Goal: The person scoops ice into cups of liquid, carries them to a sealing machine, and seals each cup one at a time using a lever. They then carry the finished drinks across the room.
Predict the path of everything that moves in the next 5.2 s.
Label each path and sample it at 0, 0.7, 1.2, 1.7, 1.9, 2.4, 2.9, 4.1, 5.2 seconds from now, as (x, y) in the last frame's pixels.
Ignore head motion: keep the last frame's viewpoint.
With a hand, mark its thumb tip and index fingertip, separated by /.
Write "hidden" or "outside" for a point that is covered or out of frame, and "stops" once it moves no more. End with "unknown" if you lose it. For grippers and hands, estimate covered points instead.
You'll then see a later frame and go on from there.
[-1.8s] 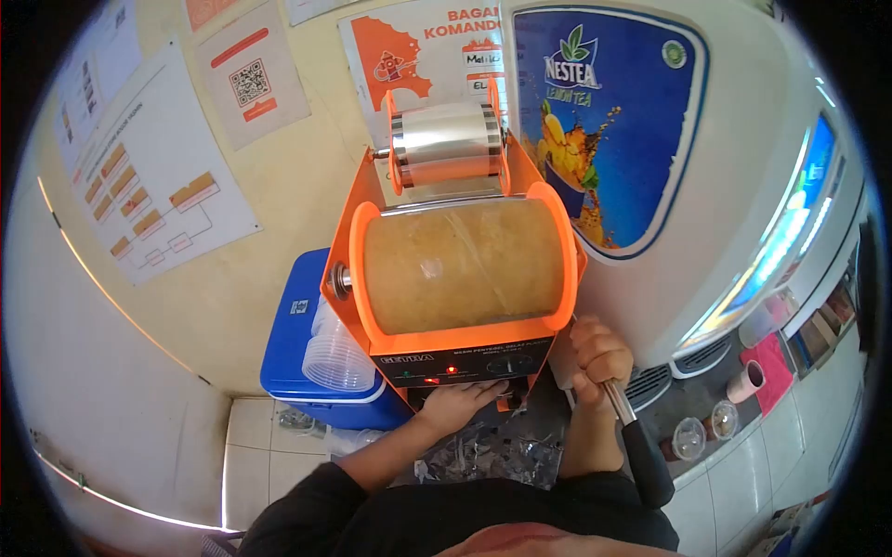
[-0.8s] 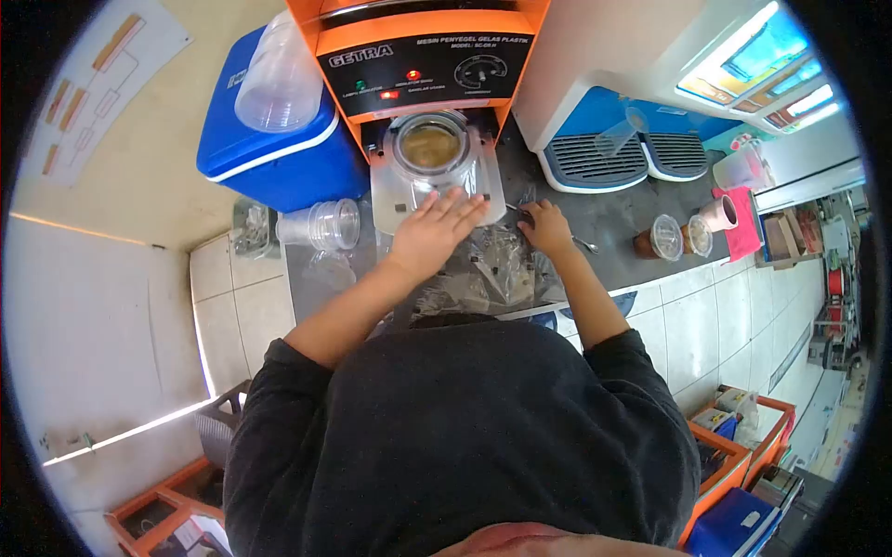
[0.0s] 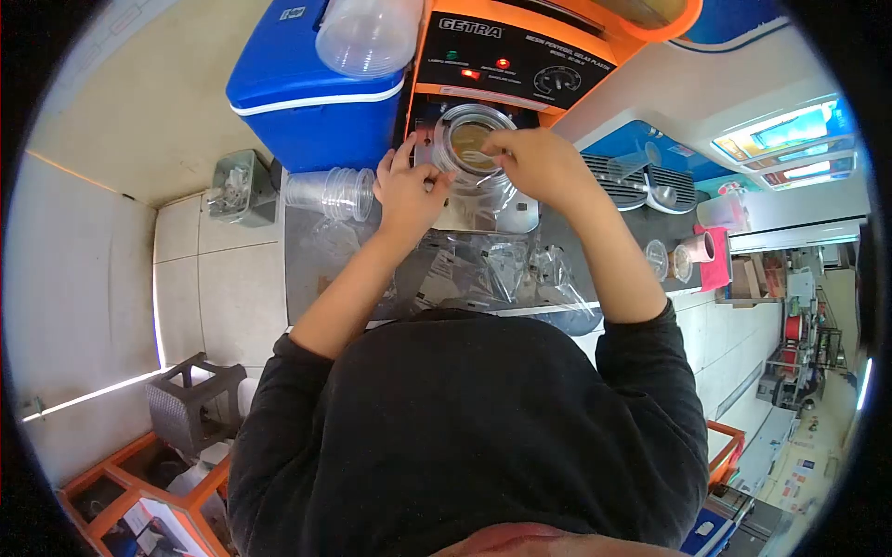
long twisted metal bar spoon: (556, 181) (578, 78) (586, 95) (578, 104) (578, 102) (608, 130) (649, 131) (607, 143) (611, 142)
clear sealing film offcut: (481, 199) (491, 199) (489, 202) (499, 200) (498, 197) (499, 206) (495, 206) (486, 198) (483, 195)
left hand: (452, 180)/(437, 179) (449, 182)/(435, 182) (450, 182)/(435, 183) (476, 229)/(493, 204) (473, 233)/(490, 207) (472, 232)/(493, 206) (481, 245)/(495, 209) (505, 228)/(531, 209) (498, 226)/(525, 211)
right hand: (504, 154)/(499, 151) (468, 137)/(472, 135) (477, 150)/(475, 142) (481, 156)/(478, 149) (481, 155)/(480, 150) (527, 169)/(523, 167) (559, 147)/(550, 144) (526, 171)/(526, 167) (533, 165)/(528, 162)

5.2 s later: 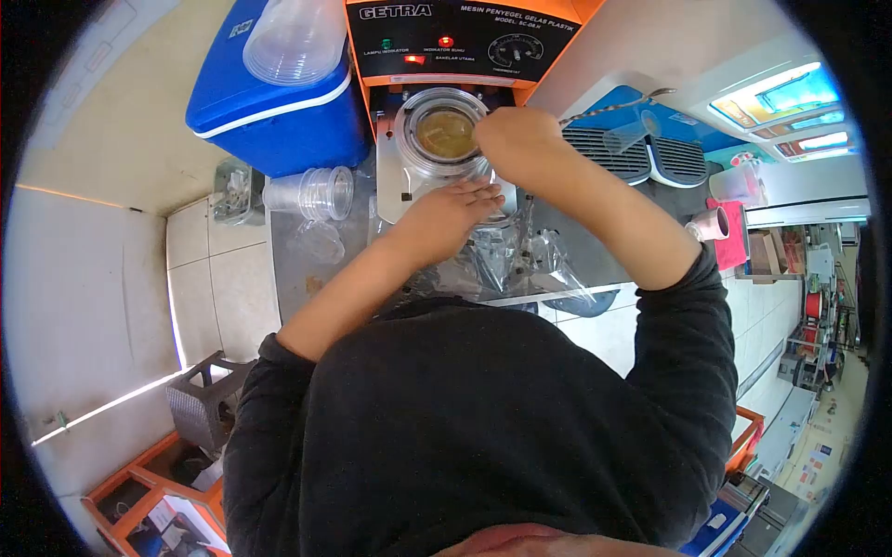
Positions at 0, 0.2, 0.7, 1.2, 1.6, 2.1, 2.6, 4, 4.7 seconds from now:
plastic cup of yellow iced drink: (445, 134) (445, 134) (445, 134) (422, 131) (425, 140) (442, 134) (479, 291) (518, 531) outside
plastic cup of dark brown iced drink: (651, 242) (651, 242) (651, 242) (651, 242) (651, 242) (651, 242) (651, 242) (492, 554) outside
plastic cup of light brown iced drink: hidden hidden (688, 242) (688, 242) (688, 242) (688, 242) (688, 242) outside outside
long twisted metal bar spoon: (592, 113) (574, 96) (551, 208) (551, 215) (551, 215) (551, 215) (551, 215) hidden hidden
clear sealing film offcut: (463, 181) (456, 181) (291, 149) (320, 191) (320, 191) (320, 191) (320, 191) hidden hidden
left hand: (470, 217)/(499, 198) (472, 221)/(496, 207) (326, 194)/(326, 171) (509, 128)/(495, 117) (476, 155)/(478, 129) (499, 166)/(458, 86) (538, 344)/(517, 268) outside outside
right hand: (500, 148)/(497, 145) (499, 132)/(497, 127) (562, 220)/(551, 207) (500, 200)/(498, 179) (480, 149)/(444, 137) (458, 136)/(438, 139) (635, 292)/(637, 285) outside outside

